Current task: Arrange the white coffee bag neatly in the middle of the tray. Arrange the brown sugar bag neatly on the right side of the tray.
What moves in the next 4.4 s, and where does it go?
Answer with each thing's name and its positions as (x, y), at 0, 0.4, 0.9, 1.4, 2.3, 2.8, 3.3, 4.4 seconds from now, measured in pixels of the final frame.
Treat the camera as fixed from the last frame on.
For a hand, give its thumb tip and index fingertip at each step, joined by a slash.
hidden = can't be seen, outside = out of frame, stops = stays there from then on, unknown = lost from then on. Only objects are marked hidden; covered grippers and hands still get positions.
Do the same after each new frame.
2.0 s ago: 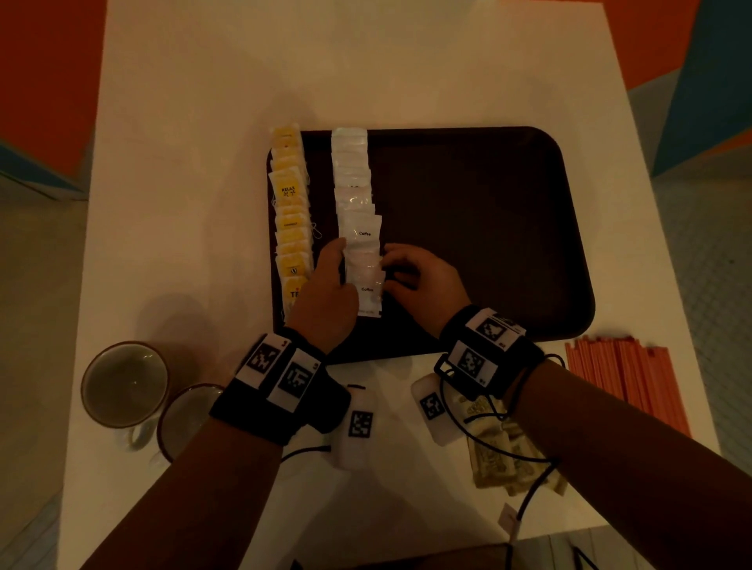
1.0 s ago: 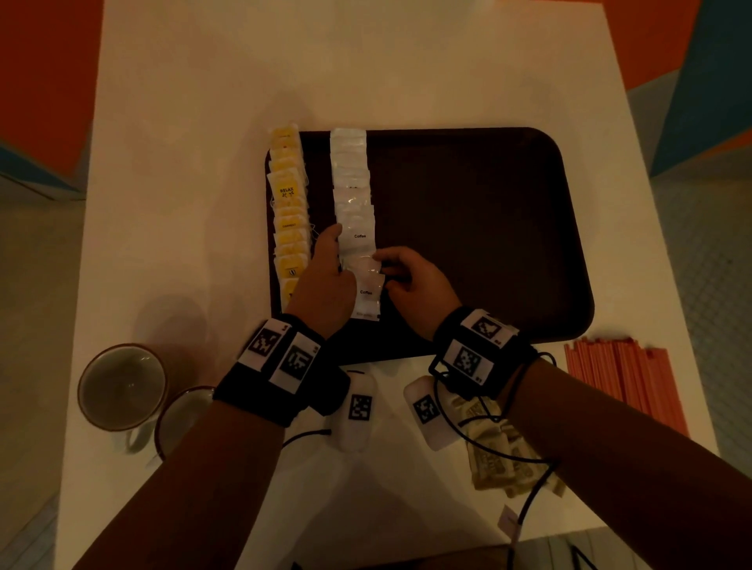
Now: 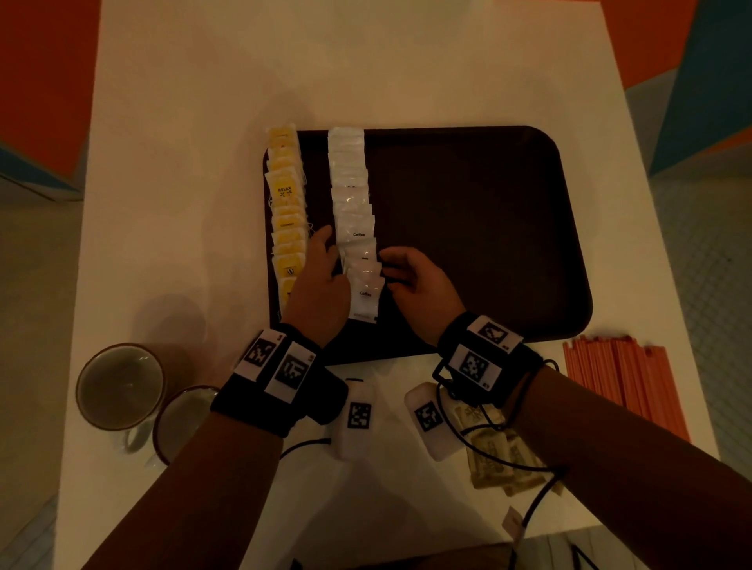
bunch of brown sugar packets: (476, 417) (476, 417) (476, 417) (476, 417) (476, 417) hidden hidden (558, 387)
left hand: (339, 271)/(330, 225) (340, 270)/(329, 231) (349, 302)/(342, 252) (351, 305)/(344, 246) (343, 379)/(373, 366) unknown
right hand: (394, 287)/(379, 256) (387, 283)/(375, 249) (400, 295)/(383, 266) (393, 295)/(380, 264) (451, 330)/(439, 300) unknown

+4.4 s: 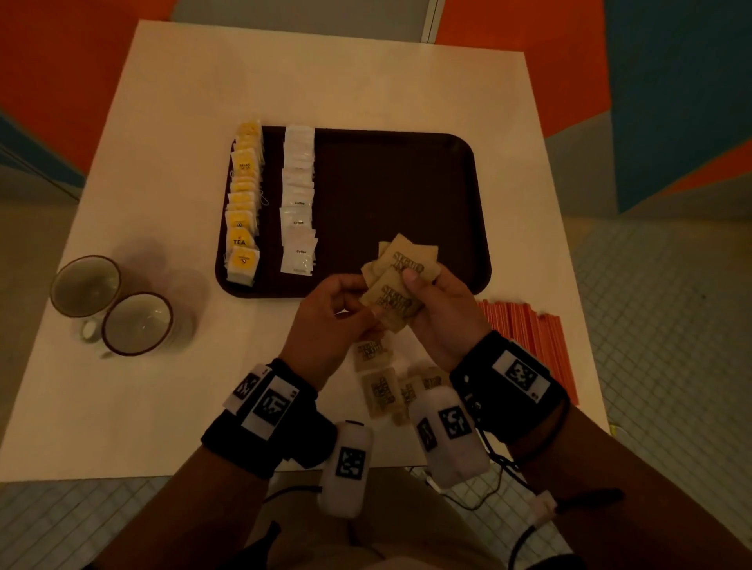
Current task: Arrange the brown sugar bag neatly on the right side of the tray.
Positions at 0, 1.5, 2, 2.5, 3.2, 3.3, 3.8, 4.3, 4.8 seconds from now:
bunch of brown sugar packets: (397, 280) (336, 241) (335, 260) (333, 263) (324, 246) (317, 254) (319, 252) (328, 263) (332, 312)
left hand: (379, 307)/(373, 286) (301, 227)/(336, 216) (307, 228)/(355, 240) (303, 222)/(340, 229) (263, 208)/(305, 211) (260, 207)/(300, 208) (270, 210)/(327, 214) (316, 238)/(337, 240) (328, 260)/(363, 292)
right hand: (408, 273)/(392, 257) (359, 238)/(348, 226) (349, 248)/(340, 240) (342, 262)/(336, 253) (358, 243)/(342, 229) (343, 257)/(328, 243) (333, 260)/(319, 251) (335, 262)/(327, 250) (341, 304)/(330, 304)

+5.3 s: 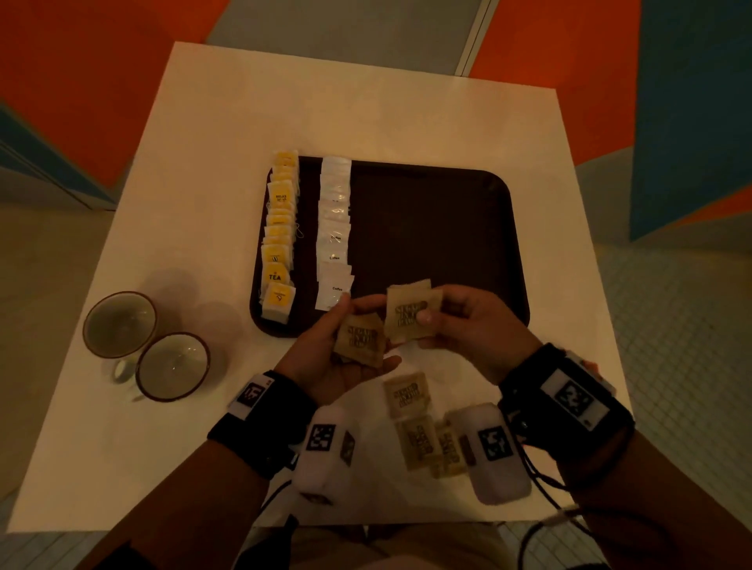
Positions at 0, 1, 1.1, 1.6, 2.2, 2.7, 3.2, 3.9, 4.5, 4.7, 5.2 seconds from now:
bunch of brown sugar packets: (392, 322) (391, 302) (396, 300) (381, 348) (363, 332) (358, 311) (354, 289) (405, 193) (389, 183) (391, 191) (391, 197)
left hand: (346, 293)/(385, 303) (360, 288)/(360, 301) (359, 286)/(360, 298) (360, 280)/(409, 301) (352, 281)/(399, 292) (396, 317)/(401, 312) (384, 280)/(396, 265) (394, 196)/(399, 185) (379, 174)/(370, 175) (371, 183)/(372, 181) (369, 183)/(379, 173)
right hand: (418, 313)/(410, 303) (440, 295)/(436, 284) (434, 301)/(428, 291) (395, 345)/(381, 341) (361, 337)/(359, 287) (352, 348)/(345, 304) (372, 305)/(372, 264) (415, 195)/(407, 189) (392, 181)/(394, 184) (395, 192)/(406, 180) (406, 202)/(413, 179)

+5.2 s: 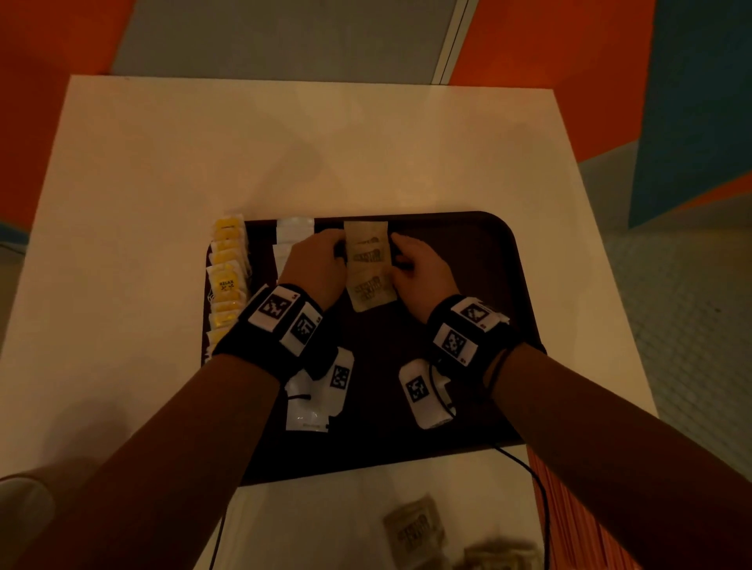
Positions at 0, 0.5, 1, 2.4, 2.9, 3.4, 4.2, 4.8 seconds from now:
bunch of brown sugar packets: (369, 266) (368, 269) (367, 267) (370, 282) stops
bunch of brown sugar packets: (505, 555) (505, 555) (505, 555) (493, 550) (450, 490) (478, 464) (418, 476) (417, 498)
left hand: (339, 252)/(351, 234) (333, 257)/(341, 238) (337, 270)/(345, 246) (420, 543)/(404, 480) (377, 506)/(372, 519) (358, 521)/(419, 508) (363, 520)/(395, 507) (389, 552)/(407, 554)
right hand: (388, 268)/(394, 233) (389, 272)/(394, 242) (384, 293)/(388, 271) outside/(493, 529) (483, 534)/(461, 488) (486, 544)/(495, 480) (436, 563)/(446, 502) (435, 563)/(437, 544)

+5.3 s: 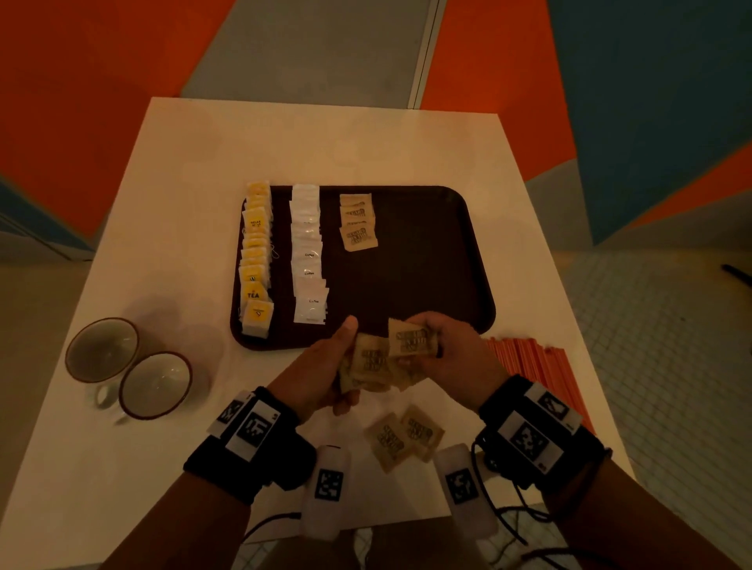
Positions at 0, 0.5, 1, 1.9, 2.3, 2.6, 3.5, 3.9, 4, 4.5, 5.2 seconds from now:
bunch of brown sugar packets: (388, 354) (386, 346) (391, 327) (373, 352) (358, 348) (359, 380) (351, 321) (349, 324) (347, 341) (354, 355) (365, 379)
small bunch of brown sugar packets: (404, 436) (404, 436) (404, 436) (404, 436) (404, 436) (404, 436) (404, 436) (404, 436) (404, 436) (405, 439) (383, 382)
left hand: (356, 317)/(388, 362) (372, 319)/(398, 328) (374, 326)/(386, 318) (345, 302)/(397, 319) (332, 293)/(391, 310) (359, 301)/(408, 333) (358, 296)/(368, 290) (361, 306)/(366, 304) (362, 325)/(366, 317) (392, 433)/(395, 405) (367, 339)/(384, 333)
right hand: (399, 358)/(397, 333) (392, 352)/(386, 324) (405, 318)/(406, 296) (382, 351)/(361, 316) (345, 382)/(349, 307) (360, 393)/(347, 326) (378, 326)/(384, 279) (362, 347)/(357, 340) (382, 367)/(383, 357) (410, 423)/(421, 415) (381, 375)/(378, 375)

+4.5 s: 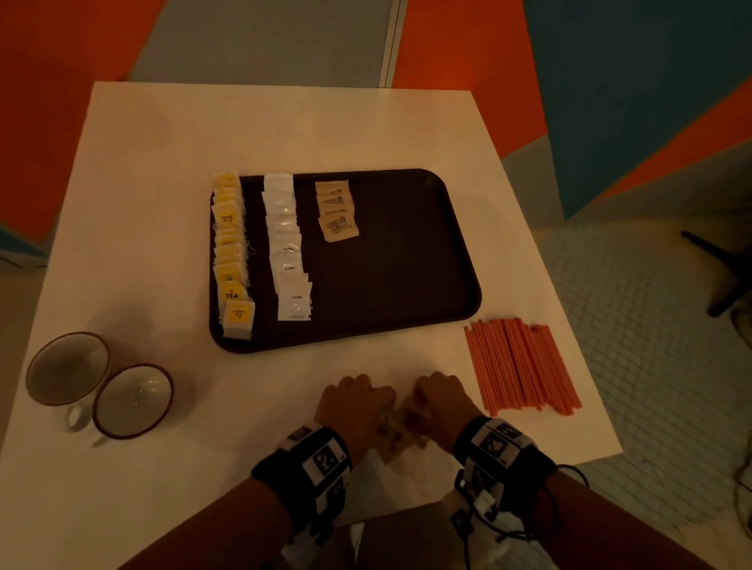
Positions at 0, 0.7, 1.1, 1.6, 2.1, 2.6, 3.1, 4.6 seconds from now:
bunch of brown sugar packets: (345, 353) (359, 377) (345, 361) (339, 368) (332, 313) (354, 250) (345, 235) (346, 248)
small bunch of brown sugar packets: (401, 429) (379, 381) (344, 364) (337, 367) (330, 306) (357, 243) (347, 229) (348, 255)
left hand: (387, 425)/(389, 396) (359, 336)/(375, 329) (318, 305)/(374, 309) (323, 297)/(377, 320) (357, 290)/(356, 273) (353, 209)/(348, 209) (343, 235)/(336, 220) (336, 247)/(334, 224)
right hand: (404, 413)/(415, 403) (376, 371)/(372, 371) (349, 358)/(328, 322) (342, 381)/(308, 321) (322, 345)/(310, 290) (356, 231)/(348, 221) (351, 225)/(342, 217) (362, 255)/(359, 226)

